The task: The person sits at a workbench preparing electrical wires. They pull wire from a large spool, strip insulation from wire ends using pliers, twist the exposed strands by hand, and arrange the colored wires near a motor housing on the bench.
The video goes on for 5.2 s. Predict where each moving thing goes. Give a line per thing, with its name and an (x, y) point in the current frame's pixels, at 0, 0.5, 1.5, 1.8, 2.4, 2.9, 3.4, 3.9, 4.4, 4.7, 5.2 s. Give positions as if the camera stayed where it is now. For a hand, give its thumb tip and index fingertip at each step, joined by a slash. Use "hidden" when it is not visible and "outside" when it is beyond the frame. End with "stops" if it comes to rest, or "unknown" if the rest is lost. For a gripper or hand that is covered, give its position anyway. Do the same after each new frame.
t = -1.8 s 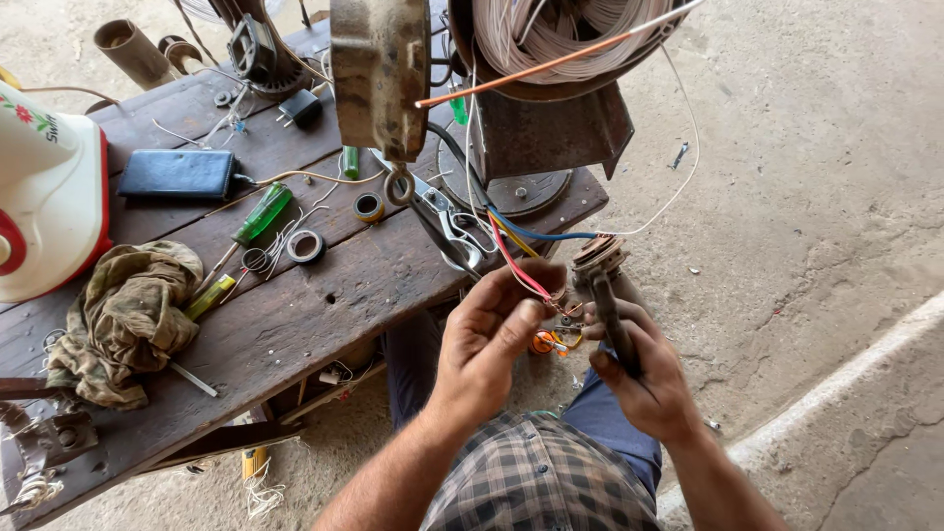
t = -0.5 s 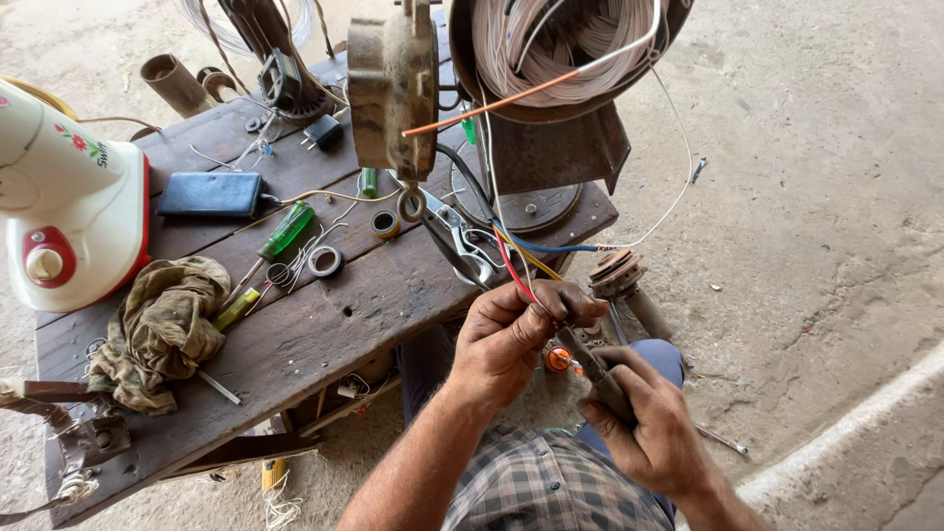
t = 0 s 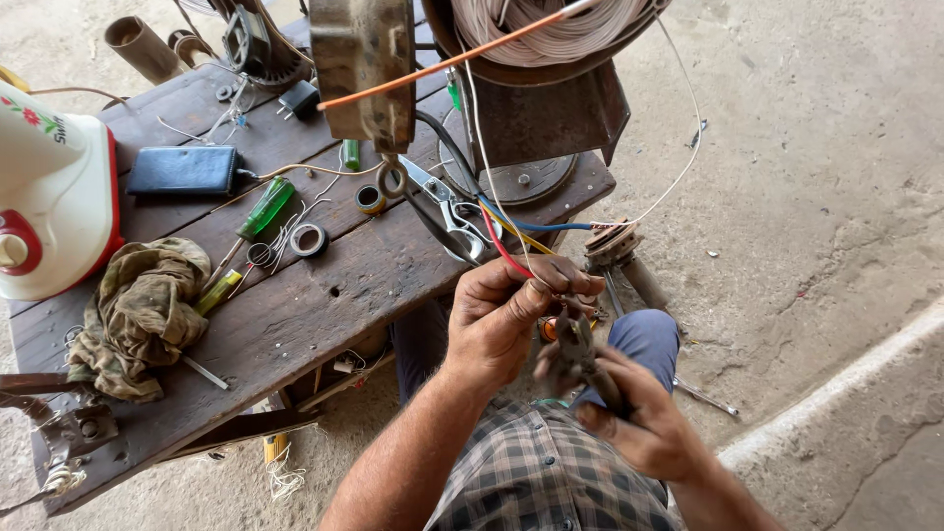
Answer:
combination pliers: (578, 357) (616, 333) (616, 336) (605, 352) (612, 338) (601, 359) (607, 352) (614, 337) (603, 355) (636, 317) (613, 280)
red wire: (500, 248) (503, 248) (505, 248) (506, 250) (505, 247) (507, 249) (507, 250) (507, 247) (510, 243) (512, 234) (508, 230)
thin white lead wire: (485, 162) (492, 163) (498, 164) (504, 163) (501, 160) (517, 163) (503, 163) (504, 157) (516, 157) (484, 157) (479, 149)
left hand: (535, 293)/(554, 287) (551, 285)/(566, 275) (552, 288)/(567, 274) (549, 289)/(566, 279) (550, 288)/(568, 275) (546, 291)/(564, 280) (553, 286)/(570, 274) (555, 285)/(570, 273) (554, 285)/(575, 279) (552, 277)/(588, 263) (546, 271)/(585, 265)
right hand: (579, 412)/(565, 384) (598, 358)/(627, 330) (589, 359)/(625, 327) (591, 393)/(600, 378) (584, 377)/(610, 336) (595, 395)/(589, 384) (585, 392)/(593, 360) (588, 358)/(626, 343) (624, 399)/(602, 393) (600, 344)/(624, 308) (594, 297)/(628, 259)

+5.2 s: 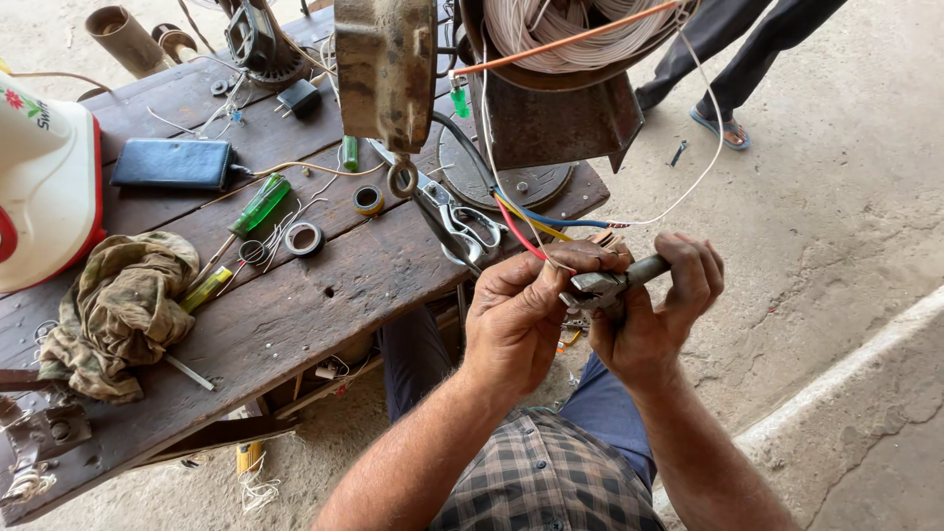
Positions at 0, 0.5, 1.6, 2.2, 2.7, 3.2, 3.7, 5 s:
combination pliers: (611, 285) (606, 281) (628, 296) (662, 311) (576, 421) (588, 307) (567, 248) (574, 374)
red wire: (515, 232) (513, 230) (514, 235) (516, 241) (508, 251) (521, 259) (516, 247) (515, 254)
yellow wire: (537, 224) (537, 224) (537, 224) (537, 224) (537, 224) (537, 224) (529, 258) (535, 247)
thin white lead wire: (490, 152) (491, 149) (502, 152) (520, 160) (488, 172) (486, 171) (490, 159) (497, 161)
left hand: (551, 272)/(588, 268) (552, 267)/(592, 258) (561, 271)/(591, 260) (564, 278)/(587, 266) (550, 294)/(568, 289) (526, 308)/(553, 293) (500, 290)/(524, 272) (534, 296)/(556, 292)
right hand: (592, 301)/(625, 265) (587, 275)/(617, 250) (601, 309)/(628, 282) (655, 318)/(683, 305) (607, 421)/(584, 452) (582, 337)/(584, 325) (559, 279)/(555, 277) (616, 407)/(585, 418)

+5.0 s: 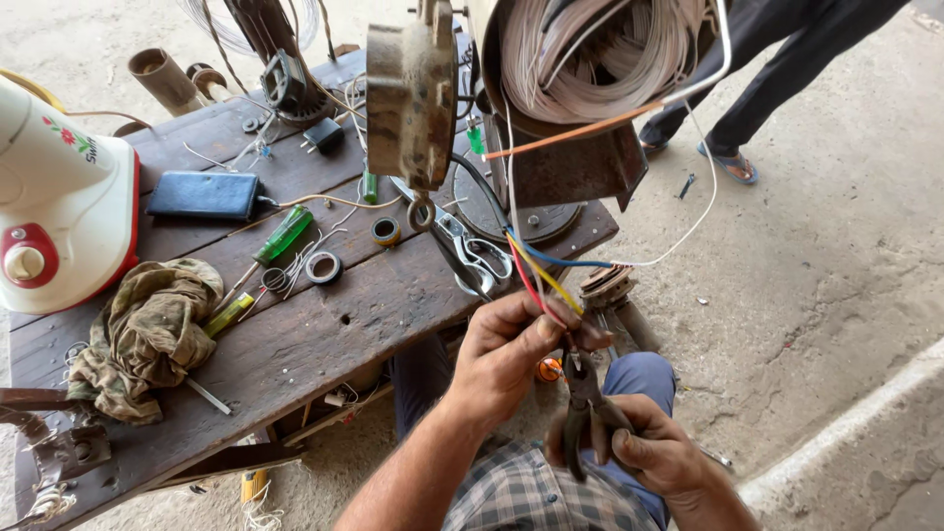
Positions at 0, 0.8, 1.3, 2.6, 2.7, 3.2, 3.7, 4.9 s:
combination pliers: (586, 406) (502, 229) hidden hidden hidden hidden (494, 247) hidden
red wire: (528, 286) (513, 249) (503, 246) (496, 241) (498, 242) (501, 233) (506, 251) (408, 249)
yellow wire: (549, 282) (524, 258) (525, 309) (525, 309) (525, 309) (525, 309) (525, 309) (527, 224)
blue wire: (558, 261) (558, 261) (558, 261) (558, 261) (558, 261) (558, 261) (558, 261) (512, 213)
thin white lead wire: (512, 199) (506, 199) (453, 189) (553, 144) (555, 140) (514, 171) (528, 181) (409, 152)
left hand: (547, 327)/(568, 323) (565, 335)/(544, 266) (534, 314)/(513, 254) (507, 275)/(514, 277) (506, 270)/(516, 276) (478, 256)/(500, 259) (541, 326)/(509, 298) (451, 315)/(378, 321)
right hand: (628, 439)/(596, 451) (540, 265)/(537, 245) (666, 311)/(684, 303) (569, 253)/(545, 228) (573, 258)/(544, 227) (563, 242)/(550, 166) (608, 283)/(624, 234) (531, 235)/(531, 213)

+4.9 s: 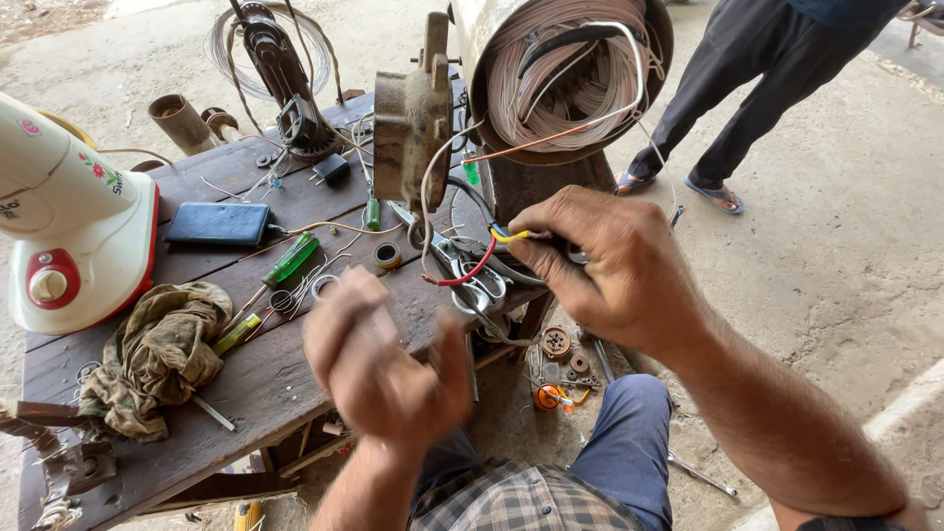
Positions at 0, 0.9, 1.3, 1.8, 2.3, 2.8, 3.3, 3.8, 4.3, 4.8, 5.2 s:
yellow wire: (512, 236) (530, 264) (527, 270) (545, 263) (559, 261) hidden hidden hidden hidden hidden hidden
blue wire: (500, 230) (560, 269) (558, 273) (570, 268) hidden hidden hidden hidden hidden hidden hidden
white wire with long bare copper end: (627, 108) (637, 102) (596, 179) (596, 185) (578, 170) (583, 164) (582, 152) (585, 151) (585, 145) stops
left hand: (447, 318)/(383, 317) (520, 272)/(525, 253) (523, 276)/(526, 255) (538, 273)/(539, 252) (549, 269)/(561, 249) (568, 267)/(589, 245) (568, 257)/(586, 241) (573, 254)/(587, 239) stops
right hand: (517, 248)/(517, 230) (622, 94)/(642, 51) (570, 129)/(587, 106) (618, 290)/(625, 283) (555, 290)/(579, 290) (560, 293)/(584, 290) (570, 269)/(584, 248) (579, 270)/(610, 246) (601, 258)/(612, 243) (624, 252)/(615, 258) (603, 256)/(609, 240)

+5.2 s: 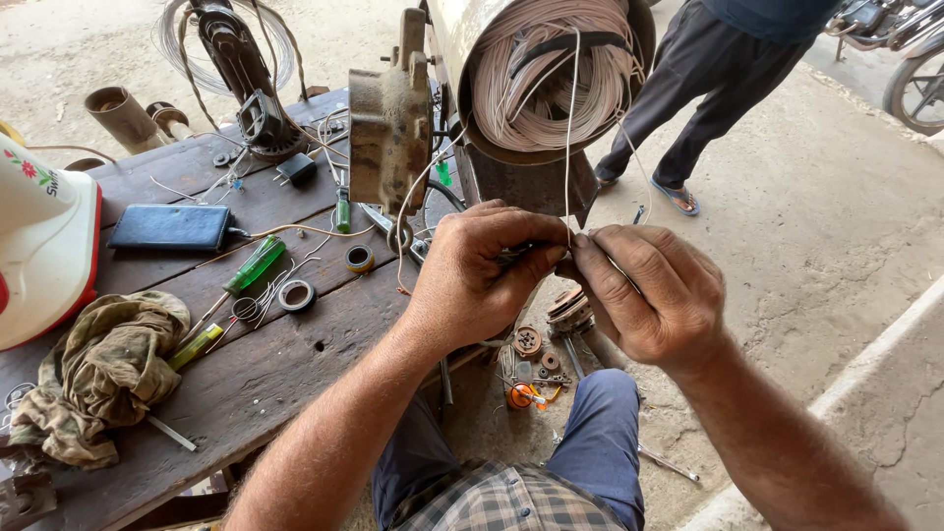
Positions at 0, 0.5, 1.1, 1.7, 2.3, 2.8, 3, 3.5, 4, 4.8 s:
left hand: (553, 252)/(561, 236) (555, 251)/(564, 228) (555, 246)/(562, 230) (550, 253)/(556, 233) (550, 250)/(558, 231) (549, 251)/(556, 234) (550, 252)/(558, 235) (545, 255)/(554, 237) (542, 257)/(552, 240) (534, 259)/(547, 242)

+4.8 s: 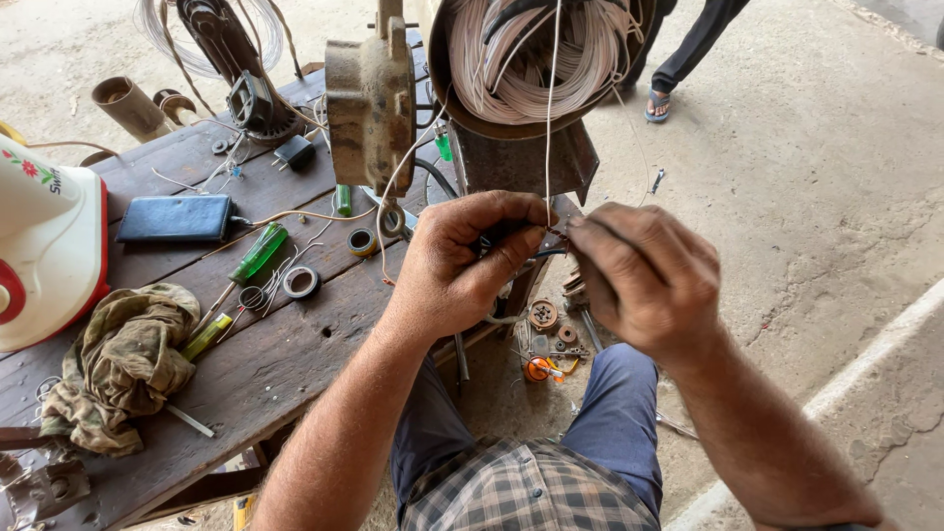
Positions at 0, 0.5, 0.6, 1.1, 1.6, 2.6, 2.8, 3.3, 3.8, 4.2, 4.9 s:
combination pliers: hidden hidden hidden hidden (539, 273) (625, 262) (629, 262) (617, 296) (650, 255) (646, 261) (629, 284)
right hand: (573, 240)/(581, 223) (575, 247)/(579, 255) (575, 274)/(584, 264) (492, 251)/(490, 236) (530, 285)/(545, 279) (622, 291)/(655, 264) (628, 296)/(667, 269) (635, 357)/(609, 340) (649, 281)/(699, 249) (652, 282)/(698, 267) (673, 325)/(648, 332)

